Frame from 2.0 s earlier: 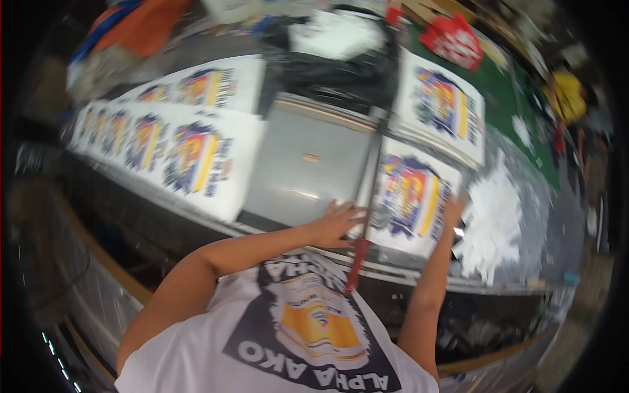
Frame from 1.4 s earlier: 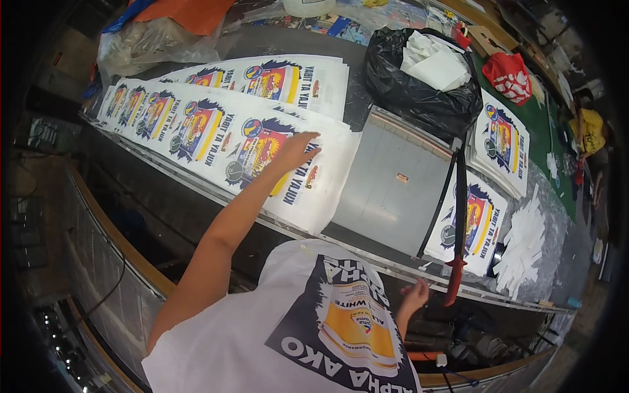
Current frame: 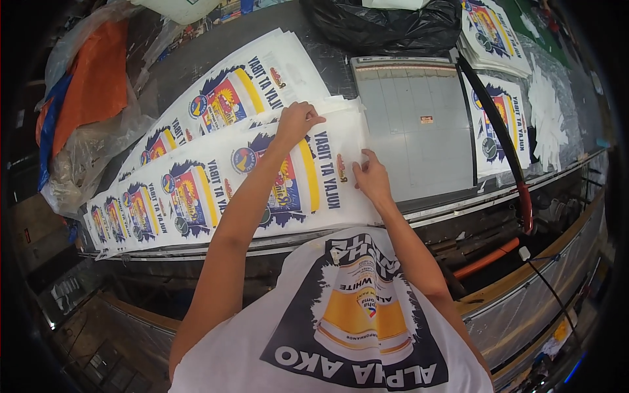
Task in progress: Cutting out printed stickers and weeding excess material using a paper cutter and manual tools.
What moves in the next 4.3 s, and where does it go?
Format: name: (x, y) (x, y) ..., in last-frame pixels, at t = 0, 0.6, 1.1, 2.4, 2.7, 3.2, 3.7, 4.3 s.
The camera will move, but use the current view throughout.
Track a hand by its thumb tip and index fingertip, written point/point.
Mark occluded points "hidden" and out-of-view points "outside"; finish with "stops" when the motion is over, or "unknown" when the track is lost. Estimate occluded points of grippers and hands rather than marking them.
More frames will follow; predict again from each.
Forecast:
long printed sticker strip: (192, 198) (190, 197) (188, 192) (190, 197) (190, 197) (194, 194) (220, 189) (233, 177)
left hand: (324, 122)/(314, 120) (336, 123)/(332, 119) (277, 140)/(275, 137) (335, 121)/(329, 111) (337, 121)/(331, 111) (328, 119)/(322, 106) (279, 166)/(257, 150) (201, 181)/(183, 184)
right hand: (356, 164)/(365, 152) (357, 164)/(360, 158) (351, 166)/(356, 158) (357, 170)/(356, 156) (357, 170)/(357, 158) (360, 172)/(361, 164) (428, 148)/(427, 147) (496, 172)/(496, 171)

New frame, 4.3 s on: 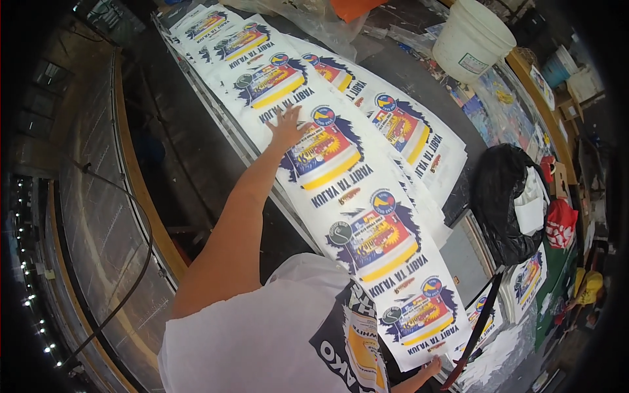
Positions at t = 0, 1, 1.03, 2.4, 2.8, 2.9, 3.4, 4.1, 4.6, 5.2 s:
long printed sticker strip: (319, 152) (329, 162) (329, 161) (329, 169) (342, 163) (343, 164) (348, 193) (352, 197) (351, 193) (336, 173)
left hand: (311, 125)/(297, 107) (285, 74)/(266, 64) (284, 70)/(263, 60) (362, 153)/(386, 140) (416, 257)/(435, 245) (417, 257)/(431, 243) (369, 173)/(374, 159) (338, 134)/(350, 122) (319, 102)/(332, 102) (284, 72)/(293, 60)
right hand: (435, 351)/(435, 350) (428, 374)/(433, 374) (428, 374)/(432, 374) (425, 373)/(430, 372) (415, 381)/(422, 381) (410, 385)/(417, 385) outside (444, 392)/(450, 391) outside (445, 372)/(451, 370)

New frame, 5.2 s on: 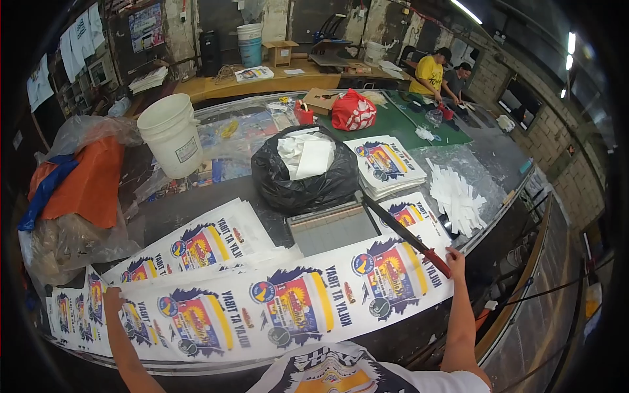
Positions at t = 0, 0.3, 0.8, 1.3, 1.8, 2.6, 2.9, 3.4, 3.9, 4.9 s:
paper cutter blade arm with red handle: (405, 233) (405, 233) (405, 233) (405, 233) (405, 233) (405, 233) (405, 233) (390, 251) (397, 246) (397, 246)
long printed sticker strip: (206, 320) (228, 316) (211, 317) (184, 319) (181, 307) (214, 301) (225, 296) (227, 296) (230, 296) (233, 296)
left hand: (127, 302)/(121, 288) (151, 296)/(148, 285) (136, 296)/(133, 290) (148, 305)/(142, 294) (237, 295)/(230, 275) unknown
right hand: (449, 255)/(449, 248) (473, 259)/(474, 252) (458, 267)/(459, 262) (405, 253)/(407, 246) (381, 246)/(382, 239) (385, 238)/(386, 231) (428, 249)/(425, 235) (409, 295)/(411, 275) (415, 254)/(409, 258) (406, 239)/(406, 241)

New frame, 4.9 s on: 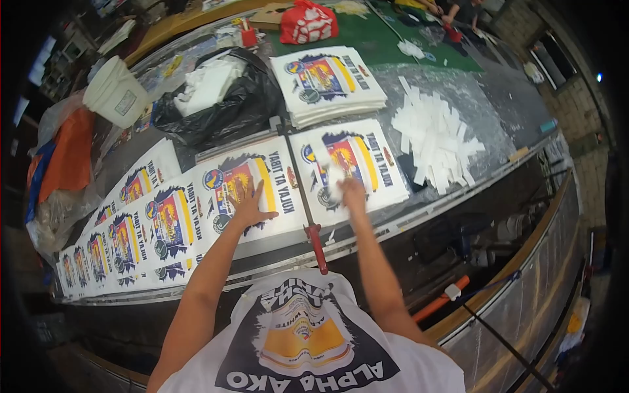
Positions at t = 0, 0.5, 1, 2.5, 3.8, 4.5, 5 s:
paper cutter blade arm with red handle: (302, 192) (302, 192) (302, 192) (298, 183) (316, 187) (308, 194) (303, 187)
long printed sticker strip: (133, 238) (131, 237) (127, 239) (176, 213) (172, 229) stops
narrow white offcut strip: (327, 169) (428, 141) hidden hidden hidden hidden hidden
left hand: (277, 218)/(261, 182) (279, 219)/(262, 183) (287, 227)/(275, 191) (253, 223)/(240, 185) (268, 220)/(255, 182) (275, 211)/(265, 173) (280, 211)/(269, 174)
right hand: (338, 181)/(340, 183) (407, 152)/(413, 151) (341, 180)/(341, 183) (306, 244)/(324, 208) (385, 159)/(390, 157) (317, 255)/(328, 228) (344, 201)/(343, 184)

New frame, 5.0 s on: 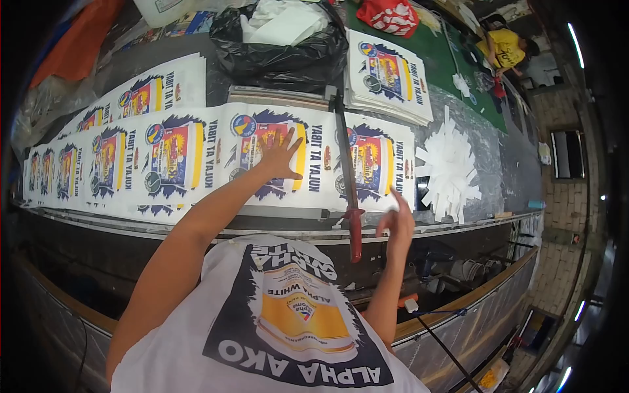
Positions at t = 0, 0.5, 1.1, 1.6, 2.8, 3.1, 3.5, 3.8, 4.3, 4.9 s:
paper cutter blade arm with red handle: (348, 175) (348, 175) (349, 165) (332, 173) (335, 178) (341, 166) (327, 170) (332, 172) (351, 176) (351, 176)
long printed sticker strip: (175, 155) (194, 160) (220, 145) (221, 145) (307, 158) (273, 149) (269, 143) (270, 150) (273, 162) (280, 163)
left hand: (299, 180)/(301, 139) (301, 187)/(305, 148) (312, 179)/(318, 141) (313, 178)/(318, 140) unknown
right hand: (387, 207)/(387, 188) (356, 173)/(356, 176) (343, 220)/(367, 188) (322, 233)/(339, 211) (401, 174)/(408, 170) (341, 225)/(356, 197) (322, 233)/(339, 215) (323, 233)/(341, 213) (336, 183)/(340, 173) (333, 180)/(337, 168)

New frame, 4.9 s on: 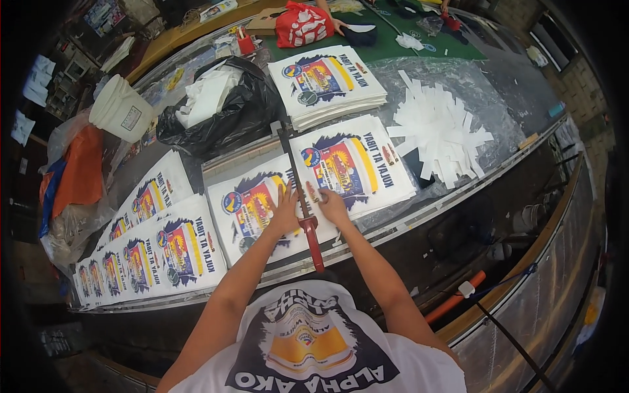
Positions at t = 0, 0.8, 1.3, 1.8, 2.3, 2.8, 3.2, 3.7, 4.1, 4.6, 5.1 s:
long printed sticker strip: (260, 208) (347, 170) stops
left hand: (313, 223)/(301, 186) (328, 231)/(321, 201) (299, 228)/(287, 203) (280, 223)/(266, 203) unknown
right hand: (322, 201)/(322, 189) (400, 163)/(399, 154) (380, 207)/(387, 192) (377, 219)/(384, 204) (378, 221)/(384, 203) (380, 219)/(388, 204) (349, 233)/(363, 221) (340, 231)/(353, 221) stops

